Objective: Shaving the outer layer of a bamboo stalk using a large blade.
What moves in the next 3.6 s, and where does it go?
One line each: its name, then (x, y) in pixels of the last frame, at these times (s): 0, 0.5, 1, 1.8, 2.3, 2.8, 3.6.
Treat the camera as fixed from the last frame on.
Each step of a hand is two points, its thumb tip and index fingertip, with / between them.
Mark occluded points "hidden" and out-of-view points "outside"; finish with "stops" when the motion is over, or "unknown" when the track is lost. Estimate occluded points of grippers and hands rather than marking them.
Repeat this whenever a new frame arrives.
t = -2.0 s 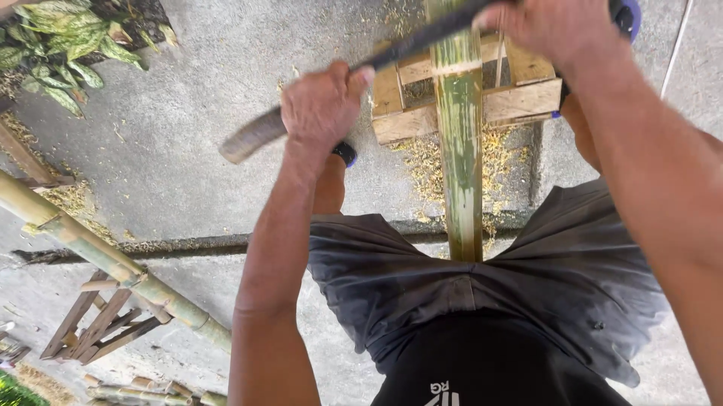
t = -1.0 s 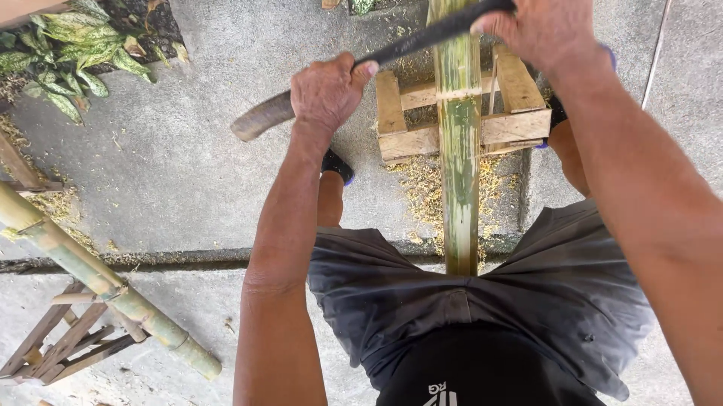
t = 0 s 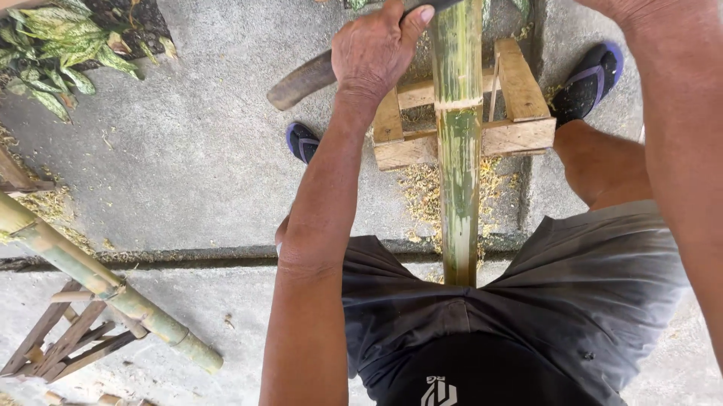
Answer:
long dark machete with wooden handle: (441, 3) (454, 33) (452, 83) (455, 22) (458, 96) (456, 46) (459, 47)
left hand: (426, 13)/(397, 21) (417, 57)/(391, 74) (417, 93)/(389, 102) (420, 50)/(393, 70) (420, 116)/(394, 122) (414, 75)/(388, 93) (421, 77)/(393, 88)

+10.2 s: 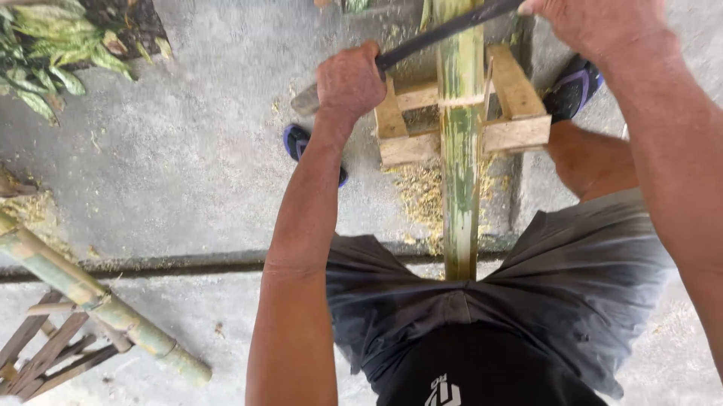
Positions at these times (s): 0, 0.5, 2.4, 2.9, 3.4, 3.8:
long dark machete with wooden handle: (465, 23) (459, 40) (463, 75) (471, 22) (473, 40) (466, 85)
left hand: (374, 72)/(371, 68) (371, 80)/(369, 73) (381, 109)/(376, 97) (406, 64)/(377, 82) (410, 78)/(376, 95) (411, 104)/(378, 117)
right hand: (525, 10)/(552, 7) (520, 30)/(547, 16) (523, 75)/(550, 64) unknown

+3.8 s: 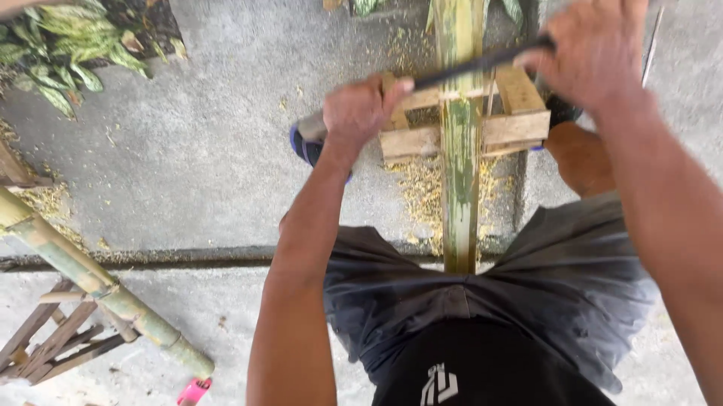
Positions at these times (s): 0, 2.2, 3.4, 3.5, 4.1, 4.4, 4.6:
long dark machete with wooden handle: (465, 68) outside (476, 38) (476, 44) (470, 48) (465, 0) (468, 48)
left hand: (408, 87)/(375, 101) (409, 25)/(375, 45) (412, 67)/(379, 86) (413, 69)/(379, 88) (408, 69)/(372, 90) (406, 26)/(370, 49) (410, 72)/(374, 91)
right hand: (519, 61)/(555, 42) outside (518, 34)/(553, 5) (520, 38)/(554, 11) (519, 43)/(555, 31) unknown

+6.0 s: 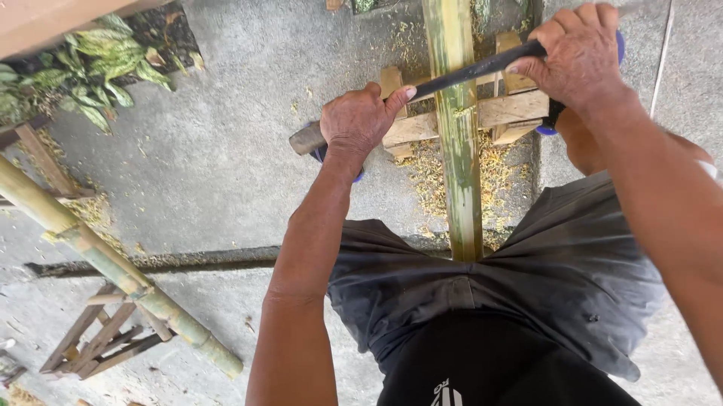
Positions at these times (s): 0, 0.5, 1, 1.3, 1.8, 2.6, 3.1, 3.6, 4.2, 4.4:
long dark machete with wooden handle: (460, 76) (461, 99) (457, 73) outside outside (465, 47) outside (482, 14) outside (479, 20)
left hand: (408, 93)/(373, 109) (411, 120)/(377, 133) (399, 101)/(372, 121) (384, 25)/(363, 52) (387, 2)/(366, 26) (387, 76)/(374, 90) (401, 19)/(378, 39) (404, 41)/(381, 55) (402, 2)/(376, 22) (400, 51)/(379, 71)
right hand: (515, 73)/(541, 52) (508, 92)/(541, 65) (507, 62)/(538, 40) outside outside (504, 38)/(548, 10) outside (559, 17)/outside outside (533, 21)/(581, 10)

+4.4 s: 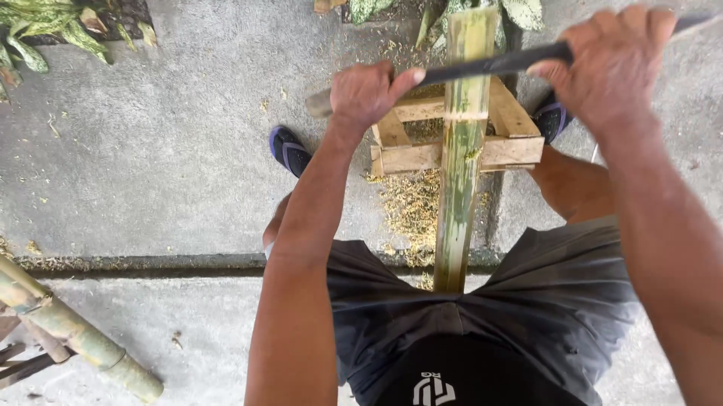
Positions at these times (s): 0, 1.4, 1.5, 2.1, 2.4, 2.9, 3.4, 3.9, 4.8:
long dark machete with wooden handle: (491, 65) (494, 35) (496, 38) (500, 13) (498, 58) (498, 49) (499, 109) (494, 115) (495, 63)
left hand: (416, 81)/(384, 95) (427, 55)/(393, 68) (426, 59)/(393, 71) (430, 39)/(394, 55) (429, 54)/(390, 68) (425, 73)/(391, 83) (421, 98)/(390, 104) (420, 121)/(387, 122) (428, 69)/(391, 82)
right hand: (537, 74)/(576, 73) (567, 54)/(604, 41) (569, 56)/(607, 44) (563, 66)/(608, 56) (562, 63)/(597, 47) (560, 66)/(599, 65) (546, 108)/(590, 113) (532, 136)/(571, 135) (558, 70)/(586, 52)

